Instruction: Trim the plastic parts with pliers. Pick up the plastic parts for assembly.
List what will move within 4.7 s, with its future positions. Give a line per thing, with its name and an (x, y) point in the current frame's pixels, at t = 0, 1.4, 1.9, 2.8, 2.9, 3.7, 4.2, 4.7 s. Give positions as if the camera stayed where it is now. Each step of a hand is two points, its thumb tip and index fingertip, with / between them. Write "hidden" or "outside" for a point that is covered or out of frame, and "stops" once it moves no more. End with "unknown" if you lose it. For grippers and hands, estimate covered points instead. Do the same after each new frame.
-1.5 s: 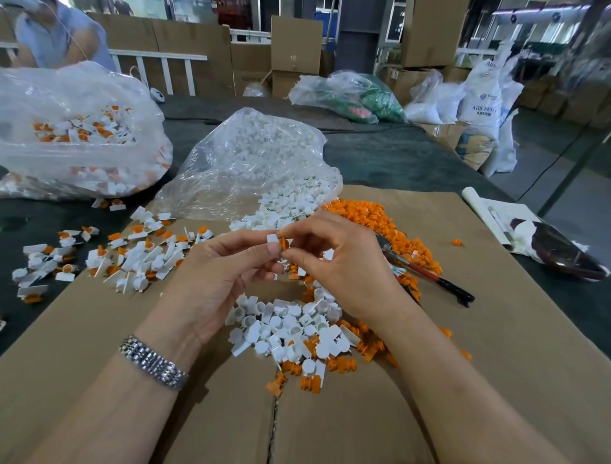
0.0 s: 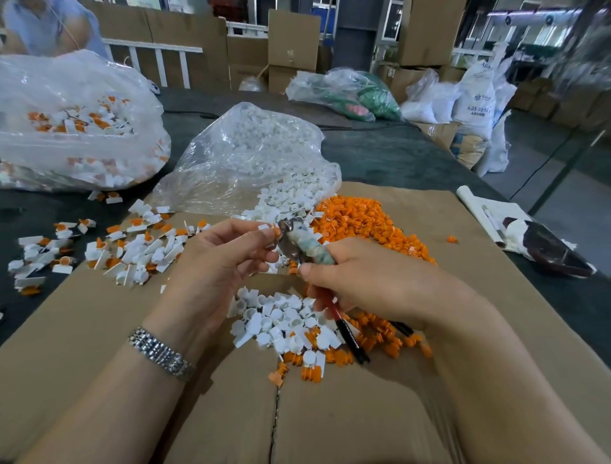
pliers with red and black handles: (329, 285) (406, 258) (400, 266) (406, 261) stops
small white plastic part: hidden hidden hidden (290, 262) (294, 268) (300, 253) (294, 247) (293, 246)
left hand: (273, 234)/(272, 233) (272, 251)/(271, 242) (283, 263)/(285, 260) (289, 262)/(295, 260) (290, 269)/(298, 267) (297, 257)/(302, 243) (290, 255)/(301, 239) (295, 256)/(292, 250)
right hand: (297, 264)/(312, 290) (358, 252)/(389, 244) (359, 243)/(366, 229) (318, 242)/(314, 240) (317, 245)/(313, 243) (309, 244)/(309, 246) (307, 256)/(302, 232) (303, 257)/(302, 238)

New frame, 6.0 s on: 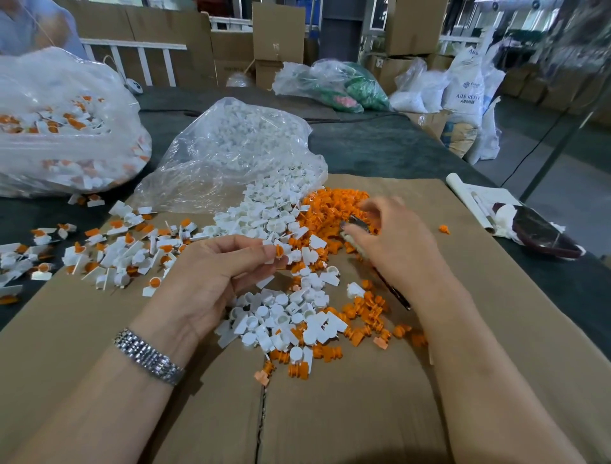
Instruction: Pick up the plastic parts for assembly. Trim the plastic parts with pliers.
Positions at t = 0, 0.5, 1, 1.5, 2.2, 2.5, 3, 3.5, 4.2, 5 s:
pliers with red and black handles: (380, 255) (386, 243) (293, 281) (289, 284) (373, 241) (382, 247) stops
small white plastic part: (271, 249) (262, 239) (248, 226) (252, 233) (180, 229) hidden hidden hidden hidden hidden
small orange plastic part: (279, 252) (269, 239) (257, 228) (259, 234) (181, 221) hidden hidden hidden hidden hidden
small white plastic part: hidden hidden hidden hidden hidden hidden (253, 244) (269, 244) (285, 252) (276, 254)
left hand: (274, 258)/(273, 252) (263, 242)/(259, 237) (252, 226)/(249, 225) (255, 236)/(252, 237) (188, 227)/(194, 209) (248, 264)/(259, 254) (252, 243)/(250, 240) (261, 250)/(272, 239) (281, 252)/(286, 245) (274, 251)/(281, 241)
right hand: (341, 227)/(357, 210) (363, 237)/(375, 244) (287, 268)/(296, 287) (265, 263)/(299, 295) (340, 229)/(362, 238) (339, 247)/(370, 235) (342, 237)/(335, 231) (317, 235)/(322, 239) (297, 257)/(302, 260) (290, 250)/(294, 259)

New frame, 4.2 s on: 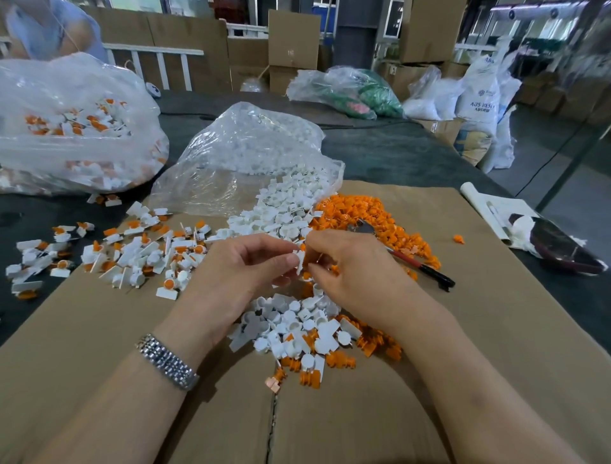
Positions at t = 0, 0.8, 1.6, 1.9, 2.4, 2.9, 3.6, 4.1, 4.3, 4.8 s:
pliers with red and black handles: (396, 255) (396, 255) (396, 255) (396, 255) (396, 255) (392, 266) (337, 262) (303, 284) (304, 283) (365, 233)
small white plastic part: (299, 259) (291, 261) (282, 246) (286, 245) (285, 250) (276, 244) (256, 224) (257, 226) (258, 228) (238, 222)
small orange plastic part: (305, 251) (298, 257) (293, 245) (295, 246) (293, 252) (284, 246) (265, 226) (265, 228) (267, 228) (244, 224)
left hand: (296, 259)/(300, 251) (289, 257)/(295, 247) (277, 251)/(293, 239) (284, 241)/(285, 245) (284, 258)/(284, 252) (280, 249)/(275, 242) (259, 226)/(260, 224) (261, 229)/(256, 229) (263, 235)/(260, 234) (230, 218)/(234, 221)
right hand: (310, 264)/(316, 267) (304, 257)/(307, 266) (293, 256)/(296, 241) (295, 253)/(302, 244) (293, 260)/(299, 250) (359, 262)/(398, 262) (314, 247)/(321, 271) (284, 261)/(299, 293) (276, 260)/(302, 292) (329, 216)/(352, 244)

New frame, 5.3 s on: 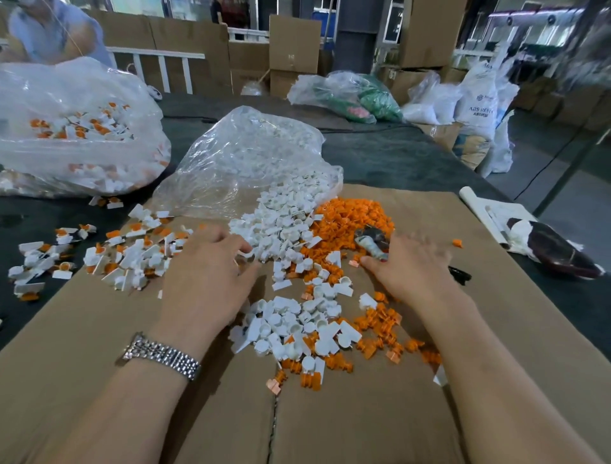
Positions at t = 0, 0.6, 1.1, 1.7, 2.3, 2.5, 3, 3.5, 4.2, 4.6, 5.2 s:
pliers with red and black handles: (406, 262) (404, 266) (404, 266) (404, 266) (404, 266) (404, 266) (404, 266) (391, 269) (340, 276) (327, 287) (328, 288)
small white plastic part: hidden (282, 257) (286, 252) (292, 255) (286, 250) (287, 247) (284, 247) (279, 246) (259, 231) (262, 235) (270, 240)
small orange plastic part: hidden hidden hidden (298, 248) (296, 247) (296, 246) (294, 250) (288, 248) (267, 231) (272, 235) (277, 240)
left hand: (260, 259)/(249, 248) (278, 257)/(283, 252) (278, 258)/(290, 245) (285, 254)/(294, 242) (282, 255)/(296, 245) (281, 245)/(296, 246) (287, 256)/(292, 248) (286, 254)/(283, 246) (265, 234)/(264, 231) (270, 240)/(263, 237) (269, 239)/(271, 240)
right hand: (360, 255)/(393, 248) (355, 248)/(348, 243) (344, 241)/(342, 239) (301, 247)/(305, 249) (295, 260)/(297, 241) (297, 256)/(297, 238) (297, 257)/(297, 240) (363, 263)/(395, 255) (318, 267)/(321, 287) (298, 270)/(315, 299) (286, 272)/(324, 306)

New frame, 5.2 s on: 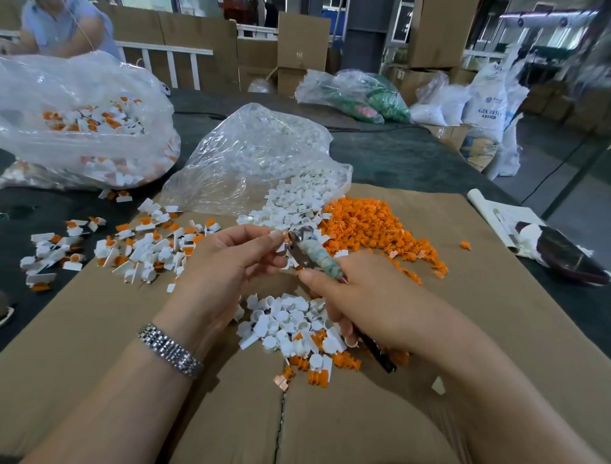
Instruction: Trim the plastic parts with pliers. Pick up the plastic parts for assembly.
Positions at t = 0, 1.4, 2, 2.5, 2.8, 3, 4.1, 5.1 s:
pliers with red and black handles: (339, 287) (417, 266) stops
small orange plastic part: hidden hidden hidden (337, 239) (316, 245) (314, 247) (309, 241) (306, 249)
left hand: (280, 236)/(281, 238) (302, 282)/(304, 269) (308, 282)/(309, 274) (296, 253)/(303, 238) (298, 257)/(309, 242) (301, 258)/(309, 244) (296, 250)/(308, 235) (300, 251)/(303, 248)
right hand: (296, 270)/(333, 305) (336, 273)/(338, 259) (343, 244)/(340, 245) (343, 238)/(341, 237) (325, 245)/(323, 242) (320, 246)/(321, 248) (310, 257)/(312, 233) (309, 258)/(307, 240)

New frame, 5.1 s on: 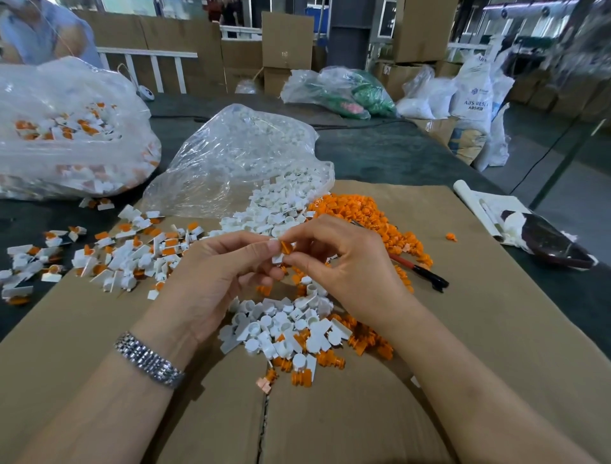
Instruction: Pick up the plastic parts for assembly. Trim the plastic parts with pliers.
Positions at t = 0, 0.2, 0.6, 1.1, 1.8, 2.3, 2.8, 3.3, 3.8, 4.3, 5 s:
pliers with red and black handles: (395, 258) (395, 258) (395, 258) (395, 258) (392, 259) (320, 282) (309, 285) (306, 287) (300, 289) (385, 246) (389, 257)
small white plastic part: (277, 251) (277, 251) (278, 253) (279, 249) (262, 238) (252, 229) (252, 231) (255, 232) (252, 236) (266, 241) (279, 271)
small orange plastic part: (284, 247) (286, 248) (288, 250) (289, 253) (270, 238) (261, 230) (262, 231) (264, 233) (260, 235) (274, 240) (283, 272)
left hand: (277, 249)/(281, 246) (277, 250)/(281, 247) (279, 251)/(283, 249) (284, 259)/(283, 254) (264, 241)/(264, 239) (258, 231)/(257, 231) (257, 232)/(257, 233) (263, 236)/(261, 239) (258, 237)/(260, 240) (260, 235)/(269, 235) (278, 251)/(286, 264)
right hand: (288, 256)/(286, 238) (289, 255)/(287, 240) (290, 261)/(293, 245) (291, 263)/(295, 250) (365, 258)/(392, 270) (306, 277)/(312, 302) (293, 273)/(303, 303) (293, 277)/(303, 305) (274, 271)/(299, 300) (348, 238)/(375, 247) (290, 272)/(284, 265)

